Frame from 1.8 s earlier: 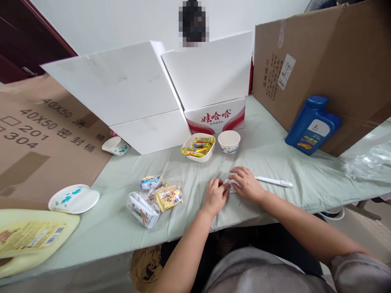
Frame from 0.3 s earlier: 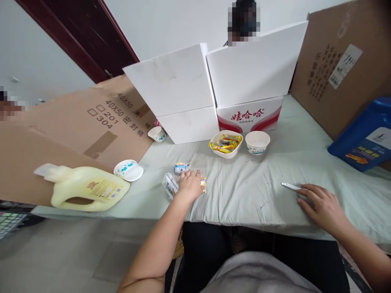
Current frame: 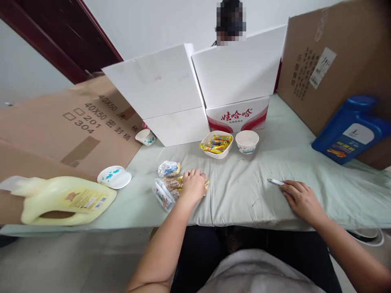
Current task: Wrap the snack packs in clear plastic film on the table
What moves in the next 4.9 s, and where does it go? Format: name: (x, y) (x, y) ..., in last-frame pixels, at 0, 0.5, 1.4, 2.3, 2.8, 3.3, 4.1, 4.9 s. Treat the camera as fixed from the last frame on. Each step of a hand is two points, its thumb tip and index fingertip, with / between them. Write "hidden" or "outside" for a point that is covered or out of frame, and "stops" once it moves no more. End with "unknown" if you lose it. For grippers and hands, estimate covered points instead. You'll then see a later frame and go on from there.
yellow snack pack: (206, 184) (232, 188) (234, 188) (234, 187) (236, 188) (244, 191) (245, 185) (238, 185)
brown pastry snack pack: hidden (232, 195) (237, 198) (234, 198) (238, 199) (247, 202) (245, 197) (240, 197)
clear plastic film sheet: (206, 184) (232, 191) (236, 193) (234, 193) (247, 193) (248, 197) (238, 193) (233, 194)
left hand: (206, 185)/(206, 179) (237, 209)/(242, 206) (229, 201)/(223, 191) (232, 203)/(229, 192) (230, 200)/(230, 198) (220, 196)/(219, 190) (219, 191)/(215, 182) (222, 194)/(224, 188)
right hand: (284, 192)/(280, 188) (285, 190)/(278, 187) (254, 199)/(252, 189) (238, 197)/(236, 197) (266, 189)/(267, 186) (261, 192)/(258, 189) (265, 188)/(265, 178) (246, 199)/(240, 193)

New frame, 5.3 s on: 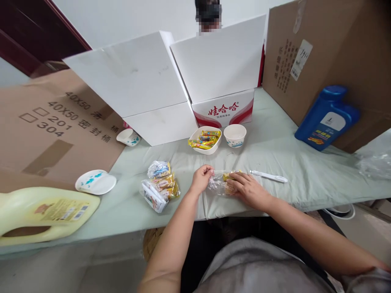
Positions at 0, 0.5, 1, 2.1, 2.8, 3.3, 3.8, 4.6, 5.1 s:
yellow snack pack: (227, 177) (223, 172) (227, 172) (212, 164) (199, 134) (192, 132) stops
brown pastry snack pack: (231, 189) (229, 192) (234, 197) (281, 172) (208, 137) (206, 131) stops
clear plastic film sheet: (219, 184) (220, 181) (226, 192) (244, 189) (230, 191) (240, 195) (223, 186) (227, 190) (226, 184)
left hand: (215, 170)/(214, 171) (200, 162)/(198, 156) (228, 182)/(229, 172) (213, 167)/(211, 161) (204, 137)/(196, 132) (223, 196)/(225, 194) (199, 190)/(203, 184) (200, 202)/(200, 200) (198, 178)/(197, 179)
right hand: (235, 191)/(227, 182) (233, 194)/(230, 195) (237, 205)/(231, 189) (268, 180)/(276, 167) (232, 188)/(228, 183) (231, 189)/(231, 175) (236, 175)/(240, 160) (260, 196)/(254, 197) (251, 180)/(251, 180)

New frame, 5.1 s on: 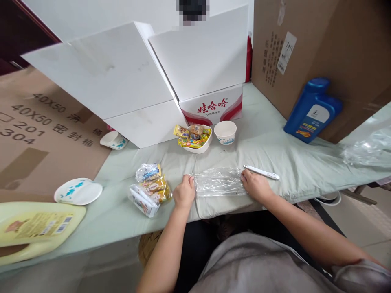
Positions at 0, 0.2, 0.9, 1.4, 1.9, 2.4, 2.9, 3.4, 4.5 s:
clear plastic film sheet: (219, 182) (219, 181) (224, 184) (224, 178) (223, 176) (220, 183) (221, 186) (224, 190) (229, 186)
white utility knife: (261, 172) (261, 172) (261, 172) (261, 172) (264, 157) (274, 158) stops
left hand: (191, 178)/(189, 179) (192, 175)/(189, 178) (197, 178)/(195, 181) (198, 178)/(195, 182) (197, 178)/(194, 181) (196, 179)/(193, 181) (191, 180)/(191, 181) (196, 184)/(197, 188) (211, 180)/(211, 175)
right hand: (243, 176)/(243, 176) (244, 175)/(245, 176) (230, 176)/(229, 173) (249, 159)/(250, 156) (260, 163)/(261, 166) (242, 183)/(237, 175) (246, 192)/(245, 181) (250, 181)/(248, 181) (246, 170)/(249, 170)

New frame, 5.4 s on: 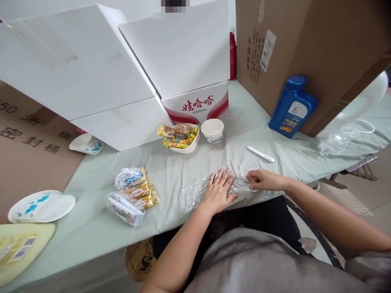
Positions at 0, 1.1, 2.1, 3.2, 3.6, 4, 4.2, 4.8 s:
clear plastic film sheet: (217, 190) (211, 195) (218, 187) (221, 188) (199, 180) (199, 183) (199, 184) (209, 186)
left hand: (236, 194)/(235, 176) (195, 217)/(199, 208) (189, 192)/(190, 192) (231, 211)/(230, 193) (232, 211)/(224, 190) (227, 207)/(223, 190) (212, 201)/(216, 194) (205, 194)/(211, 187)
right hand: (251, 187)/(247, 182) (235, 203)/(227, 181) (243, 176)/(242, 177) (229, 185)/(227, 181) (198, 175)/(200, 179) (196, 178)/(193, 170) (195, 179)/(192, 171) (220, 196)/(214, 194)

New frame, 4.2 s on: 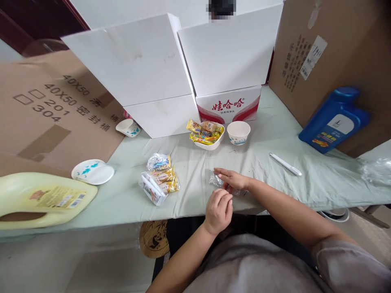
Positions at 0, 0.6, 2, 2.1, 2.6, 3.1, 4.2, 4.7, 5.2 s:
clear plastic film sheet: (218, 181) (227, 184) (224, 177) (226, 173) hidden hidden hidden hidden hidden
white utility knife: (286, 164) (286, 164) (286, 164) (286, 164) (280, 161) (274, 158) (266, 164) (251, 177) (288, 175)
white snack packs: (152, 188) (152, 188) (152, 188) (152, 188) (152, 188) (152, 188) (231, 185) stops
clear plastic film sheet: (152, 188) (152, 188) (152, 188) (152, 188) (152, 188) (152, 188) (231, 185) stops
left hand: (229, 199)/(234, 193) (222, 191)/(228, 186) (222, 193)/(226, 186) (222, 193)/(226, 187) (223, 193)/(226, 187) (187, 190)/(181, 183) (217, 179)/(219, 174) (215, 179)/(217, 178) (221, 183)/(220, 177)
right hand: (216, 175)/(212, 167) (237, 197)/(231, 194) (229, 179)/(225, 178) (230, 173)/(224, 174) (249, 137)/(242, 136) (271, 166)/(274, 161) (271, 169)/(265, 166) (259, 180)/(250, 178) (245, 183)/(245, 173)

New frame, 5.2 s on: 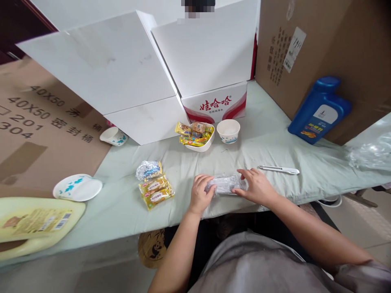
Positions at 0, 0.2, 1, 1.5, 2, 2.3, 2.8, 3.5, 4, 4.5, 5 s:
white snack packs: (225, 185) (221, 184) (225, 180) (226, 174) (215, 165) (215, 163) (200, 133) stops
clear plastic film sheet: (225, 185) (221, 184) (227, 194) (227, 197) (219, 193) (220, 192) (216, 186) (224, 187) (223, 183) (225, 185) (225, 179)
left hand: (215, 185)/(213, 179) (198, 182)/(199, 180) (218, 205)/(218, 208) (218, 189)/(220, 176) (206, 167)/(208, 163) (209, 166)/(208, 159) (193, 135)/(192, 127) (206, 203)/(208, 192) (203, 216)/(210, 215) (207, 208)/(210, 210) (201, 187)/(201, 189)
right hand: (239, 183)/(238, 173) (244, 175)/(241, 175) (251, 200)/(255, 204) (239, 174)/(234, 166) (232, 184)/(233, 165) (233, 182)/(233, 166) (233, 182)/(233, 166) (236, 179)/(235, 164) (239, 159)/(236, 149) (248, 190)/(242, 188) (247, 168)/(243, 170)

